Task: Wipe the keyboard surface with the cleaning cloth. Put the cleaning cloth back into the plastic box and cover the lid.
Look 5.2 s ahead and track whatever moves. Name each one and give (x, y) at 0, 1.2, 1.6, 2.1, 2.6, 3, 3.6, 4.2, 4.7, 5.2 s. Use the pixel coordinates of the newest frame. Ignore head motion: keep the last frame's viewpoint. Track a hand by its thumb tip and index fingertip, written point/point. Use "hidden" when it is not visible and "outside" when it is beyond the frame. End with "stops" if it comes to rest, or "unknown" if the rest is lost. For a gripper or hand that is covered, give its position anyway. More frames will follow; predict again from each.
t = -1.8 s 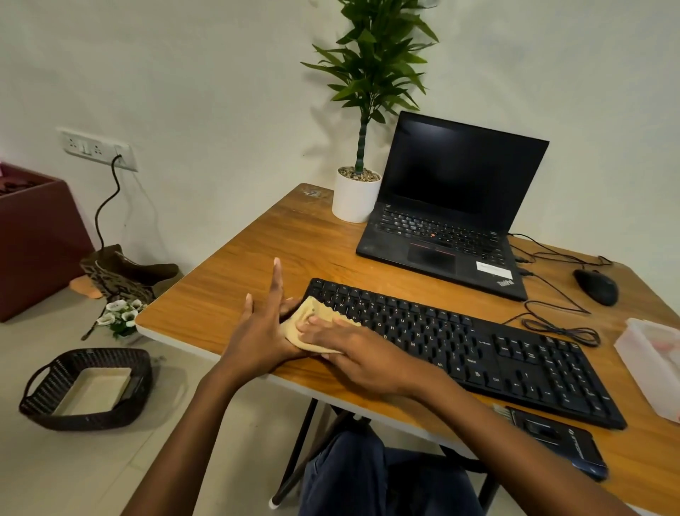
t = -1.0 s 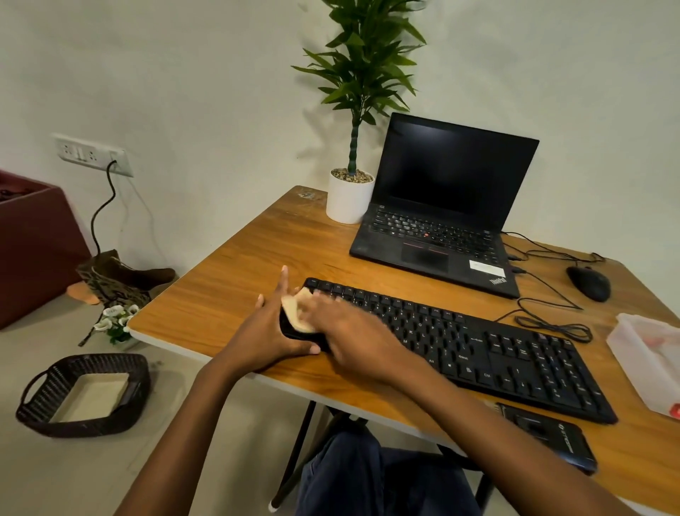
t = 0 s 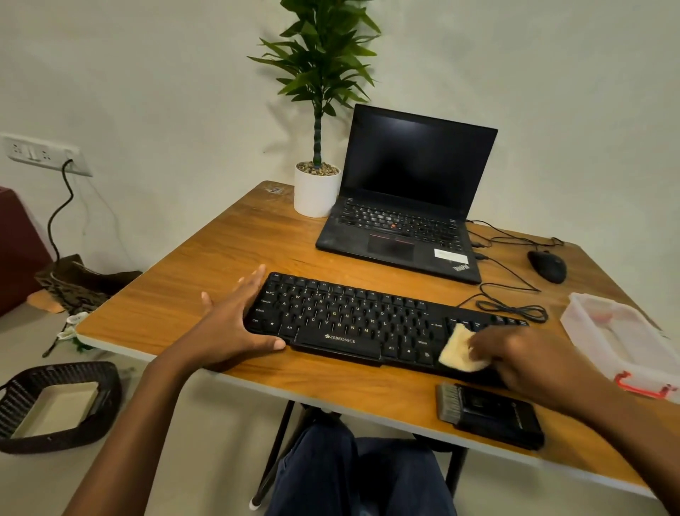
yellow cleaning cloth: (461, 350) (551, 292) (550, 352) (551, 336) (351, 372) (348, 377) (348, 377) (348, 377) (348, 377) (419, 353)
black external keyboard: (393, 328) (393, 328) (393, 328) (393, 328) (393, 328) (393, 328) (400, 320) (401, 287) stops
left hand: (291, 344)/(262, 258) (416, 363)/(414, 287) (414, 360)/(413, 287) (447, 325)/(444, 283) (335, 338)/(346, 331) (329, 323)/(332, 309) (308, 325)/(313, 290) (320, 287)/(323, 262) (373, 335)/(368, 327) (437, 334)/(447, 327)
right hand: (484, 352)/(454, 341) (577, 298)/(551, 278) (571, 377)/(549, 347) (572, 337)/(562, 305) (385, 343)/(370, 322) (464, 334)/(453, 324) (512, 378)/(505, 351) (498, 329)/(493, 310) (499, 351)/(487, 338) (431, 338)/(431, 335)

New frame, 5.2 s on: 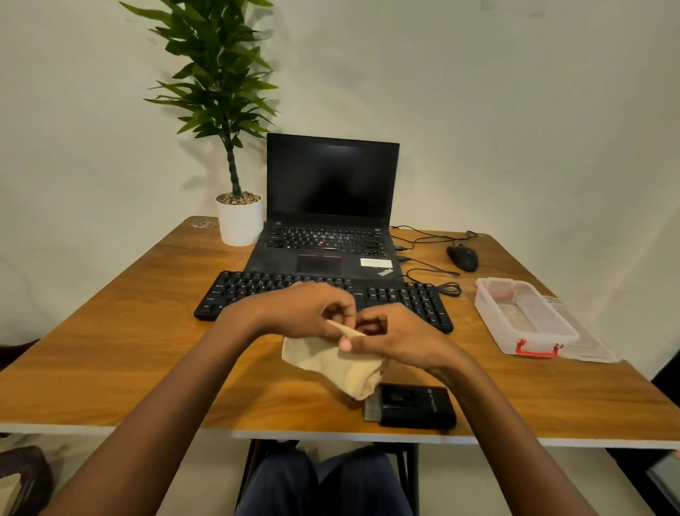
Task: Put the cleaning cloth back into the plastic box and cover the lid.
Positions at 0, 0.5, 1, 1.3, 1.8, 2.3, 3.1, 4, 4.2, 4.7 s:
yellow cleaning cloth: (335, 362) (537, 266) (512, 304) (506, 306) (527, 311) stops
black cleaning brush: (411, 406) (411, 406) (411, 406) (411, 406) (405, 405) (433, 356) (431, 329) (524, 288) (514, 298) (526, 299)
left hand: (347, 339)/(354, 331) (484, 261)/(480, 260) (494, 303)/(505, 299) (489, 312)/(497, 304) (400, 328)/(406, 325) (389, 301)/(400, 303) (429, 313)/(432, 312) (505, 297)/(498, 287) (503, 305)/(495, 293) (503, 309)/(501, 301)
right hand: (337, 345)/(341, 342) (552, 268)/(551, 258) (520, 308)/(525, 293) (515, 316)/(510, 303) (403, 419)/(378, 379) (421, 372)/(425, 326) (412, 352)/(433, 304) (507, 302)/(520, 296) (498, 318)/(509, 307) (594, 342)/(610, 356)

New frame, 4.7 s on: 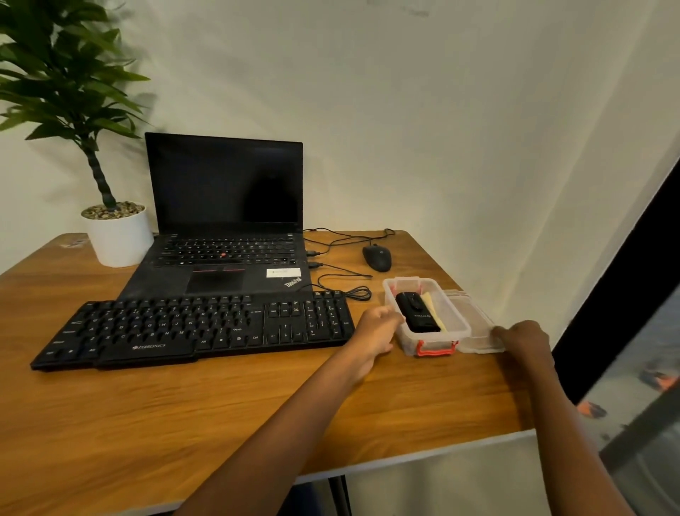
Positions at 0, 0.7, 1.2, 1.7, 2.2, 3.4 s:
clear plastic lid: (475, 325) (425, 299) (419, 298) (423, 303) stops
left hand: (400, 315)/(401, 305) (391, 310)/(401, 308) (407, 309)/(392, 298) (412, 316)/(392, 296) (415, 316)/(430, 316) (438, 329)/(431, 320)
right hand: (492, 332)/(506, 344) (399, 319)/(403, 309) (440, 314)/(434, 312) (444, 345)/(443, 321) (457, 347)/(458, 347) (435, 275)/(430, 288)

